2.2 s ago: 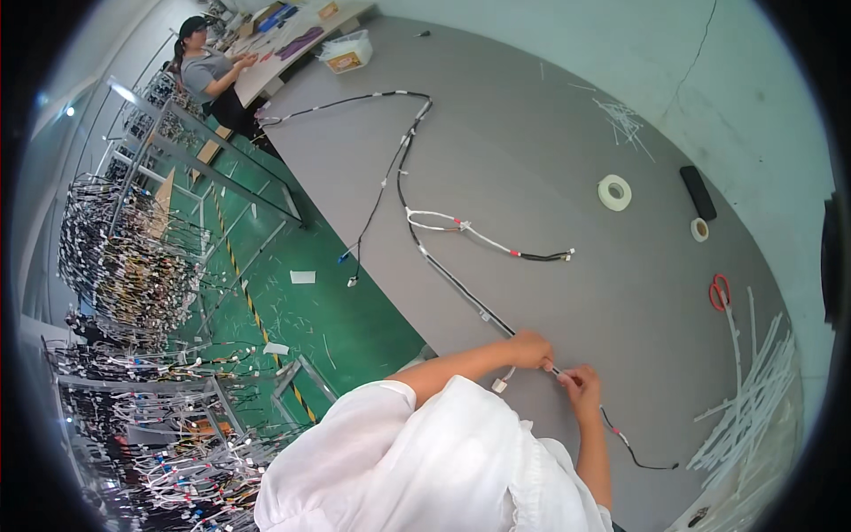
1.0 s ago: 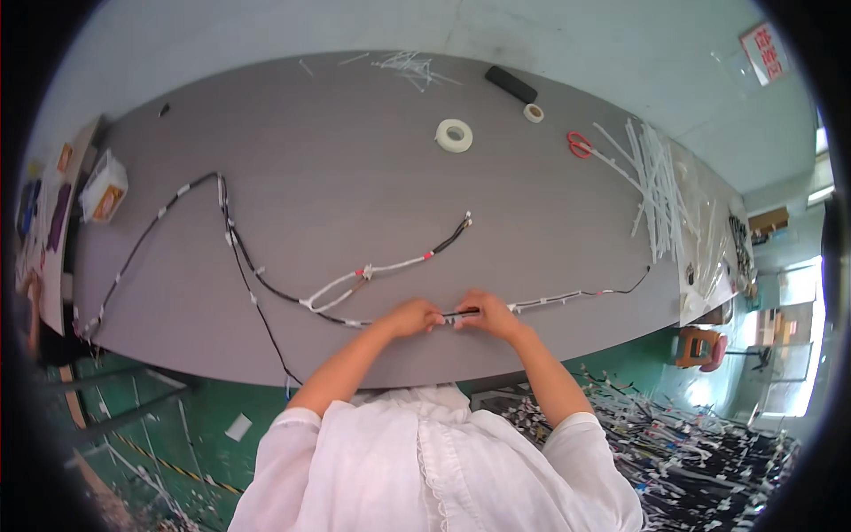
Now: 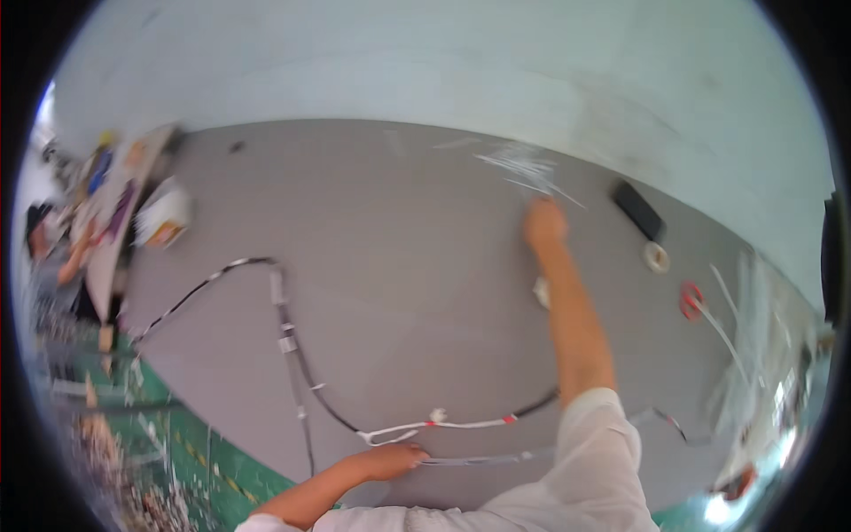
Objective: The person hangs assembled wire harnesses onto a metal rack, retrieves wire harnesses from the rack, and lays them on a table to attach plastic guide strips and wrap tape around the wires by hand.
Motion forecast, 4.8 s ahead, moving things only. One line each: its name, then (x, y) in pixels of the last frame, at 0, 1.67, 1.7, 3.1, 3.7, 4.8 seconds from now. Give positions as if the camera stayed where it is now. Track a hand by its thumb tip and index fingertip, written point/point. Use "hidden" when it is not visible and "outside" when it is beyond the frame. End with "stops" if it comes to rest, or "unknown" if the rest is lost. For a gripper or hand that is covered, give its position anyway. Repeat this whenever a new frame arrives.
black branched wire harness: (359, 432) (348, 412) (348, 414) (365, 416) (363, 417) (358, 416)
left hand: (421, 460)/(426, 458) (418, 446)/(425, 441) (419, 446)/(425, 440) (419, 445)/(435, 433) (417, 447)/(435, 432) (408, 445)/(420, 435)
right hand: (538, 210)/(540, 209) (421, 465)/(421, 466) (420, 465)/(421, 465) (426, 455)/(424, 458) (433, 444)/(445, 444) (421, 458)/(423, 446)

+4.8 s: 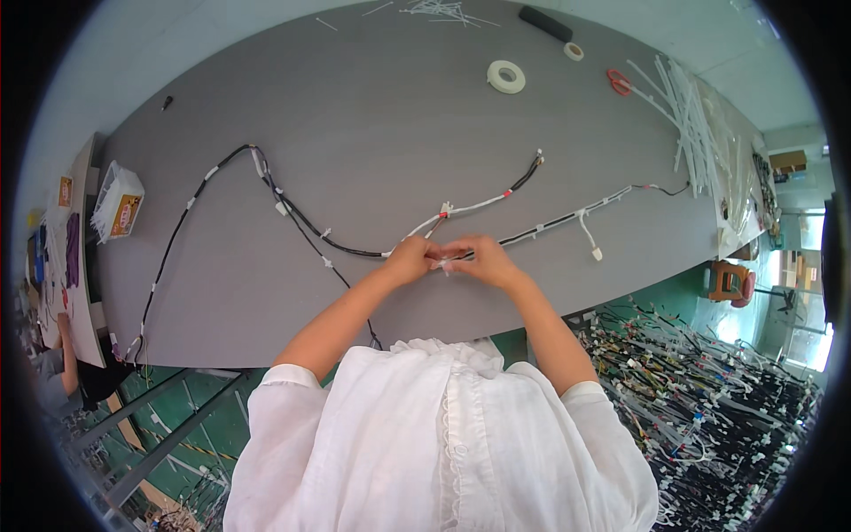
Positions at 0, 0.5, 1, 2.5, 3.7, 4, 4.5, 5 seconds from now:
black branched wire harness: (375, 254) (380, 244) (378, 251) (386, 255) (428, 275) stops
small white cable tie: hidden hidden hidden hidden (564, 243) (559, 227) (562, 224) (562, 218)
left hand: (433, 265)/(438, 252) (435, 267)/(436, 259) (432, 265)/(431, 262) (454, 269)/(446, 250) (555, 221)/(555, 229) (556, 224)/(555, 226) stops
right hand: (453, 260)/(448, 249) (450, 253)/(450, 249) (444, 267)/(444, 266) (554, 154)/(553, 148) (567, 236)/(568, 232) (567, 232)/(564, 227) (564, 229)/(562, 233) (570, 221)/(573, 223)

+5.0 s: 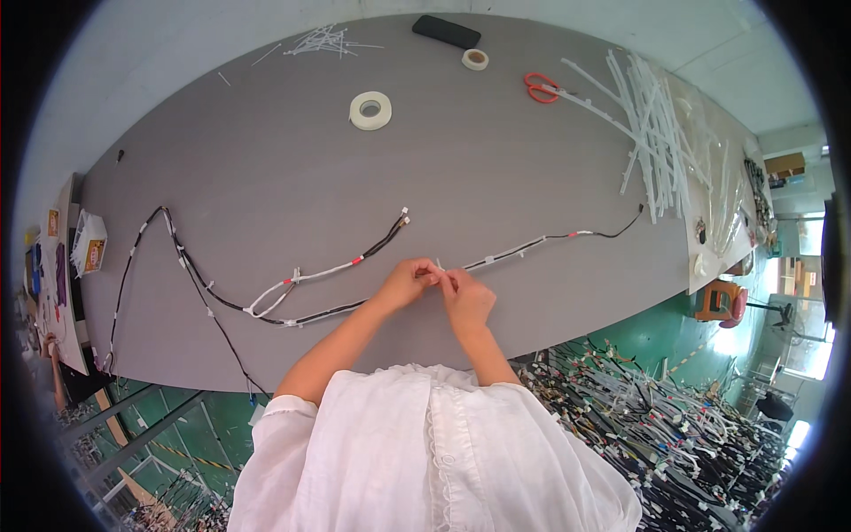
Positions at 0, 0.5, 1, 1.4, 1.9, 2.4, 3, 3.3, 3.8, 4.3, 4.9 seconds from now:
black branched wire harness: (290, 323) (289, 325) (286, 322) (295, 316) (266, 301) (119, 284) outside hidden hidden hidden hidden
left hand: (438, 276)/(440, 279) (435, 283)/(437, 284) (433, 286)/(436, 285) (451, 288)/(446, 285) (213, 297)/(209, 286) (161, 402)/(144, 411) outside outside unknown
right hand: (445, 272)/(452, 273) (440, 266)/(441, 266) (457, 280)/(456, 269) (449, 286)/(451, 283) (246, 248)/(250, 230) (150, 267)/(149, 253) (154, 522)/(150, 519) unknown

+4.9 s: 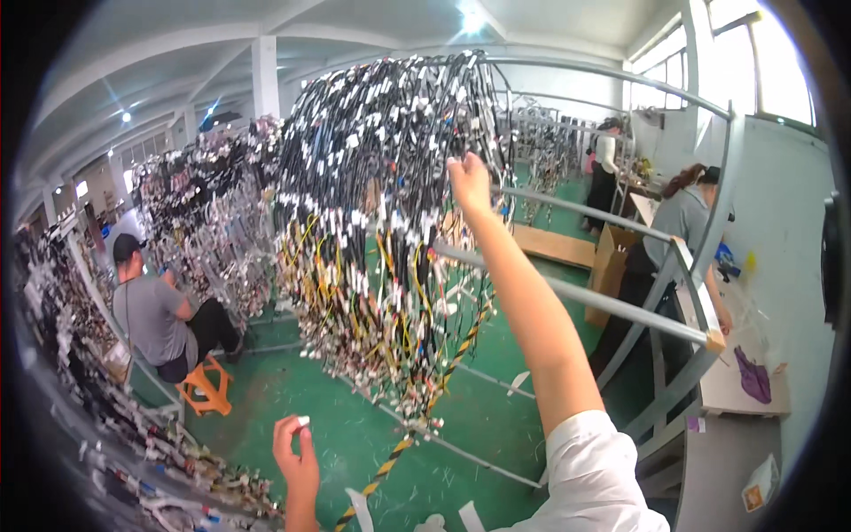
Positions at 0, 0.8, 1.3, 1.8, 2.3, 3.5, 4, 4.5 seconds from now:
black branched wire harness: hidden (632, 185) (655, 227) (685, 304) (699, 362) (684, 287) (731, 244) (698, 373)
left hand: (306, 429)/(304, 421) (512, 209)/(517, 197) (423, 204)/(428, 202) (370, 196)/(366, 190) (563, 216)/(564, 208) (697, 131)/(699, 139) (735, 255)/(739, 256) (699, 414)/(692, 432)
right hand: (449, 161)/(464, 156) (717, 102)/(699, 81) (679, 153)/(668, 167) unknown

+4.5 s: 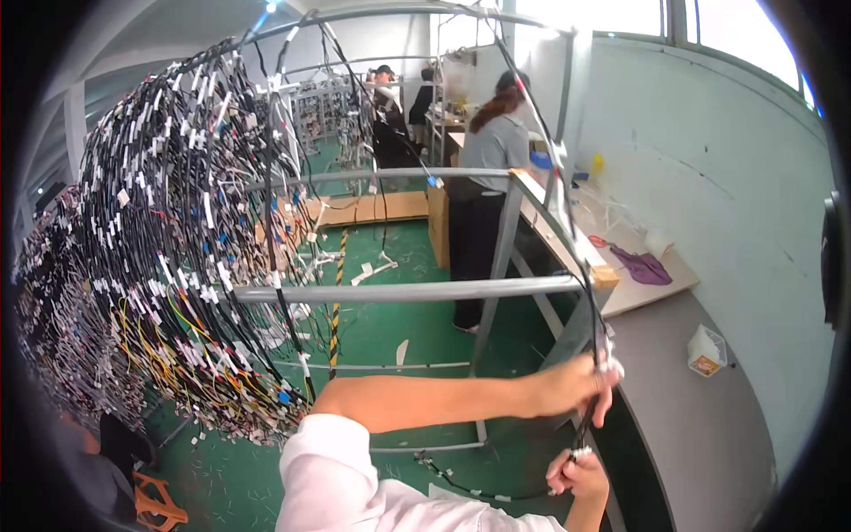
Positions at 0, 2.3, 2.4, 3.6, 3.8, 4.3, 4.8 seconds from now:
black branched wire harness: (594, 319) hidden hidden (687, 520) (710, 514) (715, 527) hidden
right hand: (568, 466)/(548, 468) (738, 494)/(740, 479) unknown

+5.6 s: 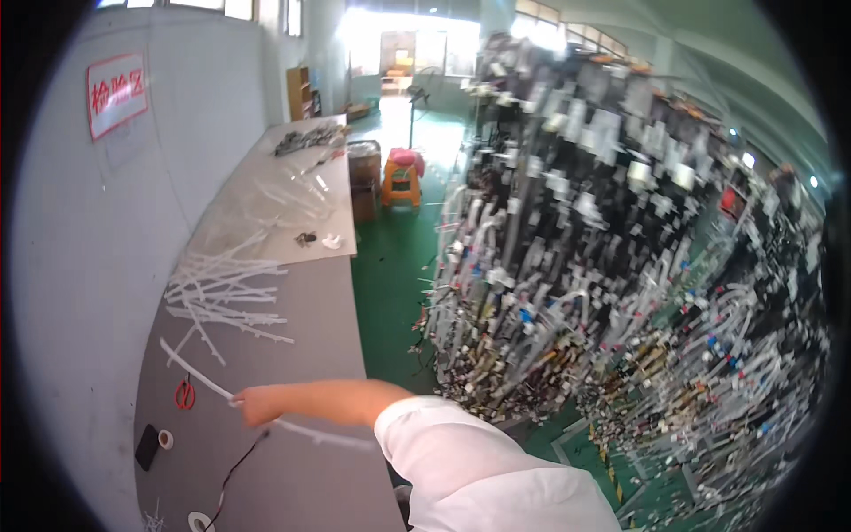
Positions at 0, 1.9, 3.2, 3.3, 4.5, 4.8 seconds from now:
black branched wire harness: (233, 472) outside hidden hidden hidden hidden
white plastic guide strip: (246, 406) outside outside outside outside outside
left hand: (317, 479)/(307, 475) outside outside outside outside outside
right hand: (260, 413)/(261, 412) outside outside outside outside outside

